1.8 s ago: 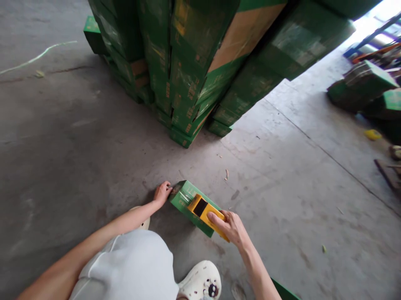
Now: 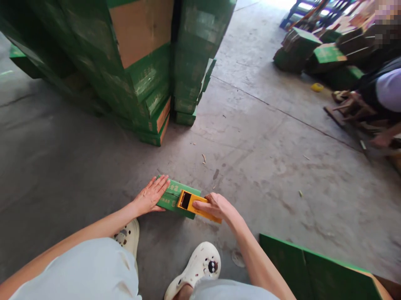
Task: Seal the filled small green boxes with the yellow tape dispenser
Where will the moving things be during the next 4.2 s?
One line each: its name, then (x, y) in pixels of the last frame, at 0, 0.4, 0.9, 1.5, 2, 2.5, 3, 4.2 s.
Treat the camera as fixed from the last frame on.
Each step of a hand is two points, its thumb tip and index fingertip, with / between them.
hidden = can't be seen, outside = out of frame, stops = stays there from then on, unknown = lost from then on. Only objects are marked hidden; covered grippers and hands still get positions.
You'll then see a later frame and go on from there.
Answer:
yellow tape dispenser: (197, 206) (197, 207) (227, 226) (217, 218) (244, 234) (213, 215) (210, 214) (195, 218)
small green box: (175, 197) (174, 197) (172, 203) (170, 202) (169, 202) (170, 204) (174, 210) (176, 208)
left hand: (164, 209)/(169, 182) (178, 215)/(185, 185) (173, 217)/(184, 191) (178, 221)/(199, 206) (180, 224)/(199, 207) (174, 223)/(187, 196) (174, 193)/(172, 185) (182, 200)/(178, 204)
right hand: (194, 204)/(209, 211) (193, 203)/(204, 209) (219, 223)/(236, 231) (213, 216)/(225, 223) (239, 231)/(256, 242) (214, 210)/(218, 212) (214, 212)/(222, 224) (197, 216)/(206, 226)

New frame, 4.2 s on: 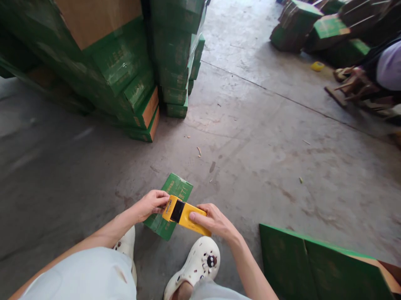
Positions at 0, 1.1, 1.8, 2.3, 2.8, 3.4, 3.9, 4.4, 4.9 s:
yellow tape dispenser: (187, 215) (217, 228) (202, 224) (193, 217) (174, 206) (193, 216) (176, 205) (149, 186) (154, 191)
small green box: (169, 205) (169, 205) (169, 205) (167, 202) (158, 196) (148, 190) (146, 185) (131, 175) (139, 173)
left hand: (173, 197)/(170, 201) (152, 185)/(148, 188) (160, 187)/(159, 188) (173, 218)/(165, 182) unknown
right hand: (189, 213)/(200, 222) (218, 224)/(230, 239) (203, 224)/(214, 233) (193, 214)/(203, 224) (178, 208)/(188, 217) (190, 214)/(202, 222) (173, 203)/(185, 210) (146, 184)/(159, 192) (152, 187)/(164, 197)

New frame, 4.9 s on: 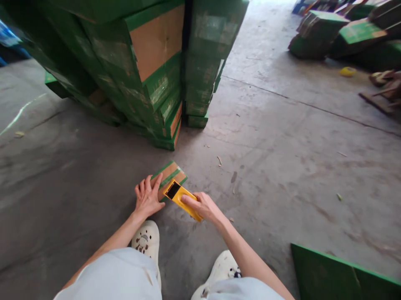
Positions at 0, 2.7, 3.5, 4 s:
yellow tape dispenser: (182, 200) (244, 216) (206, 195) (212, 204)
small green box: (167, 182) (161, 161) (85, 157) (91, 151)
left hand: (162, 201)/(160, 173) (146, 190)/(145, 141) (93, 174)/(86, 154) (129, 188)/(134, 177)
right hand: (181, 196)/(191, 207) (247, 207)/(250, 223) (201, 184)/(210, 201) (209, 190)/(213, 209)

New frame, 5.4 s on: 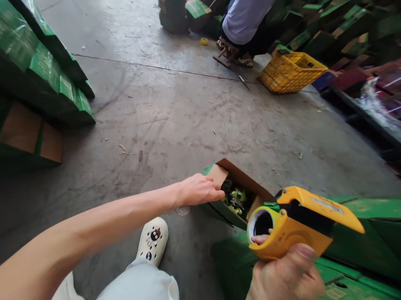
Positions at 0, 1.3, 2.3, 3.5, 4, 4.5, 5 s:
yellow tape dispenser: (301, 227) (103, 170) (89, 194) (107, 181) (102, 168) (81, 184) (80, 184)
small green box: (235, 196) (64, 218) (65, 212) (63, 216) (57, 217) (50, 218) (64, 213)
left hand: (214, 195)/(214, 197) (29, 245)/(39, 244) (49, 217)/(61, 211) (45, 197)/(49, 197) unknown
right hand: (302, 239)/(273, 240) (91, 177)/(110, 181) (88, 205)/(92, 190) (99, 195)/(113, 190) (96, 185)/(107, 178) (85, 194)/(84, 192) (85, 194)/(85, 192)

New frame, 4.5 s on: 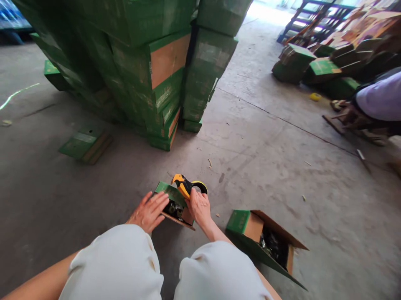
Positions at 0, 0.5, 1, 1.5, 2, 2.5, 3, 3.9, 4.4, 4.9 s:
yellow tape dispenser: (189, 188) (188, 187) (188, 190) (189, 188) (176, 195) (174, 197) (171, 196) (173, 201) stops
left hand: (163, 212)/(169, 198) (173, 203)/(173, 186) (171, 219)/(173, 189) (171, 216)/(174, 198) (170, 215)/(173, 199) (167, 210)/(170, 202) (161, 183)/(161, 185) (144, 180)/(144, 182) (149, 182)/(149, 185) (151, 194)/(153, 185)
right hand: (188, 198)/(189, 197) (188, 197)/(190, 196) (182, 200)/(189, 196) (182, 200)/(189, 197) (178, 197)/(183, 201) (175, 196)/(178, 202) (171, 197)/(177, 202) (173, 201)/(182, 207) (169, 199)/(182, 205) (169, 199)/(182, 205)

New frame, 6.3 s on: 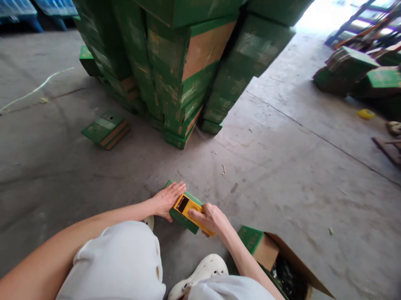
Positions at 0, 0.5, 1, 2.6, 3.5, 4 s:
yellow tape dispenser: (192, 212) (212, 227) (215, 229) (230, 235) (207, 228) (221, 243)
left hand: (171, 219)/(184, 189) (174, 215)/(185, 190) (177, 220)/(190, 194) (186, 213)/(189, 186) (199, 206)/(194, 205) (179, 185)/(179, 180)
right hand: (187, 211)/(201, 222) (206, 225)/(218, 236) (210, 227)/(224, 238) (228, 232)/(232, 246) (209, 231)/(213, 239) (221, 245)/(229, 255)

